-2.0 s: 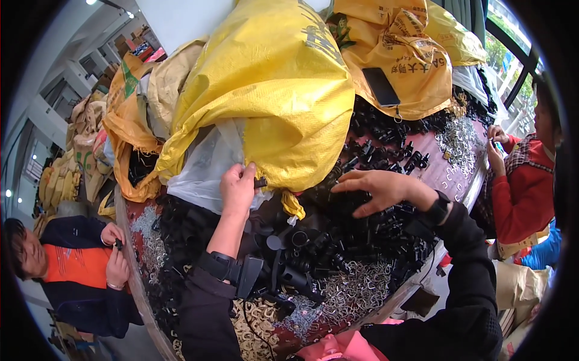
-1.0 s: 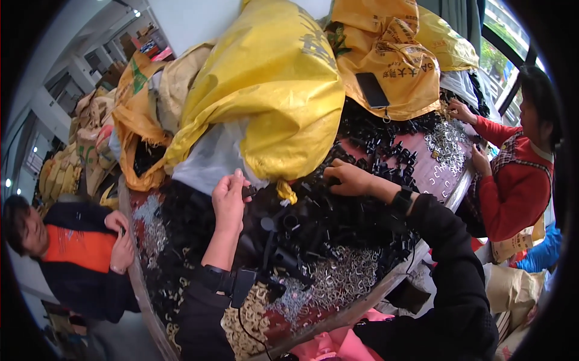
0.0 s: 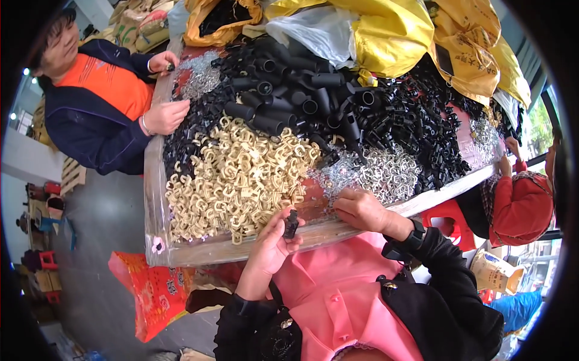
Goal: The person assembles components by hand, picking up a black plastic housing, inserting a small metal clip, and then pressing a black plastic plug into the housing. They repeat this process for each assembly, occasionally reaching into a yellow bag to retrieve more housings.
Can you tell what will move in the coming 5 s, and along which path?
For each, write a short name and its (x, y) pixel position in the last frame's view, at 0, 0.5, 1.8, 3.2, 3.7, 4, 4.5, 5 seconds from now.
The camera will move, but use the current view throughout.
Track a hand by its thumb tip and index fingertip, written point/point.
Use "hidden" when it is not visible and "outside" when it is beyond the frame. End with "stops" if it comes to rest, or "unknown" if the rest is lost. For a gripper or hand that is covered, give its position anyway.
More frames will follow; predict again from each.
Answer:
small black plastic housing: (290, 224) (292, 224) (332, 187) (342, 195) (344, 197) (347, 206) (335, 188) (336, 188)
small silver metal clip: hidden hidden hidden hidden (360, 197) (352, 202) (350, 188) (345, 193)
left hand: (277, 222)/(287, 210) (284, 226)/(290, 214) (329, 188)/(337, 179) (335, 200)/(343, 195) (334, 201)/(343, 193) (334, 208)/(346, 199) (326, 197)/(336, 187) (328, 197)/(335, 185)
right hand: (340, 211)/(339, 208) (325, 207)/(325, 204) (349, 195)/(351, 192) (384, 176)/(383, 172) (363, 197)/(362, 207) (357, 206)/(356, 213) (354, 194)/(351, 205) (351, 193)/(351, 200)

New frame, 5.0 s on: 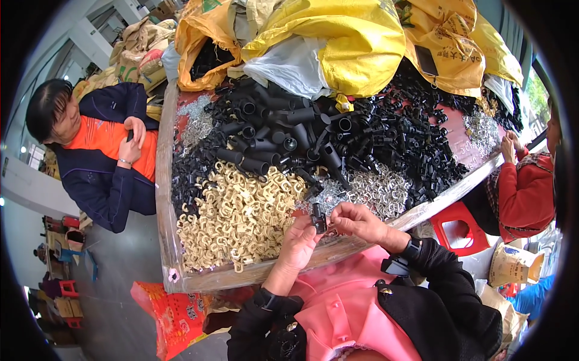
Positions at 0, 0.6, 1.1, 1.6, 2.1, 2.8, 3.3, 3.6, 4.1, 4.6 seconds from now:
small black plastic housing: (318, 218) (325, 224) (325, 227) (291, 226) (289, 222) (287, 237) (315, 229) (351, 225) (339, 220) (330, 234)
small silver metal clip: (329, 221) (328, 229) (309, 229) (292, 229) (291, 226) (287, 239) hidden hidden hidden hidden
beige plastic clip: hidden hidden hidden hidden hidden (299, 195) (328, 231) (355, 232) (338, 227) (330, 240)
left hand: (311, 228)/(318, 216) (318, 231)/(325, 221) (320, 235)/(326, 226) (288, 237)/(291, 229) (288, 232)/(288, 225) (285, 245)/(288, 236) (312, 240)/(313, 230) (347, 234)/(349, 224) (334, 230)/(340, 223) (327, 241)/(332, 236)
right hand: (334, 221)/(336, 227) (334, 229)/(334, 227) (333, 234)/(334, 232) (297, 211)/(295, 203) (296, 205)/(292, 196) (309, 213)/(305, 206) (330, 226)/(331, 226) (359, 228)/(360, 226) (401, 205)/(404, 199) (414, 180)/(417, 180)

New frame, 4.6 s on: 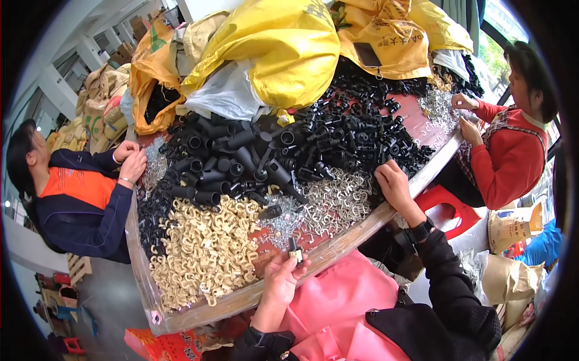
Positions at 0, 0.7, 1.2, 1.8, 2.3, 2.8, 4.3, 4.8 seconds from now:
small black plastic housing: (295, 251) (310, 238) (309, 242) (309, 251) (278, 232) (286, 246) (313, 254) hidden
beige plastic clip: (296, 256) (311, 243) (309, 248) (293, 240) (280, 233) (279, 247) hidden hidden
small black plastic plug: hidden (329, 235) (314, 250) hidden hidden hidden hidden hidden
black plastic tube shell: (279, 174) (279, 174) (279, 174) (279, 174) (280, 171) (316, 230) (332, 259) (334, 254)
left hand: (293, 258)/(297, 252) (307, 246)/(312, 239) (306, 251)/(309, 241) (305, 251)/(316, 245) (275, 233)/(280, 225) (277, 249)/(281, 239) (326, 260)/(314, 231) (333, 258)/(325, 232)
right hand: (377, 174)/(380, 174) (332, 233)/(322, 223) (319, 251)/(314, 245) (312, 260)/(305, 243) (282, 176)/(278, 157) (319, 243)/(303, 222) (328, 284)/(304, 245) (329, 279)/(315, 234)

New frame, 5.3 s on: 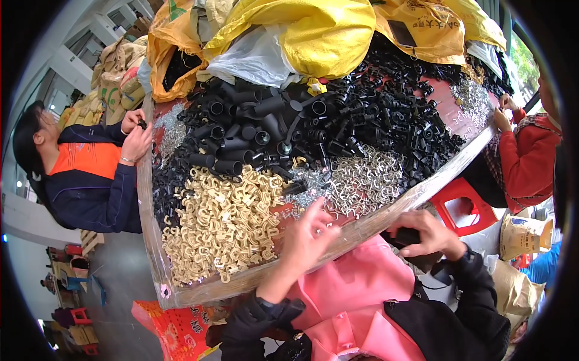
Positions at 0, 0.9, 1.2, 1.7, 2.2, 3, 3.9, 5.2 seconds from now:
small black plastic housing: (295, 188) (279, 223) (281, 236) (304, 241) (303, 224) (308, 227) (317, 225) (319, 229)
left hand: (336, 228)/(325, 201) (267, 224)/(274, 220) (271, 241)/(276, 234) (318, 239)/(312, 233) (313, 219)/(316, 220) (317, 218)/(318, 219) (311, 222)/(318, 219) (305, 228)/(318, 225)
right hand: (400, 258)/(395, 232) (320, 242)/(309, 236) (309, 236)/(305, 233) (317, 231)/(313, 230) (327, 228)/(326, 222) (329, 231)/(330, 226) (336, 218)/(339, 216) (333, 233)/(331, 228)

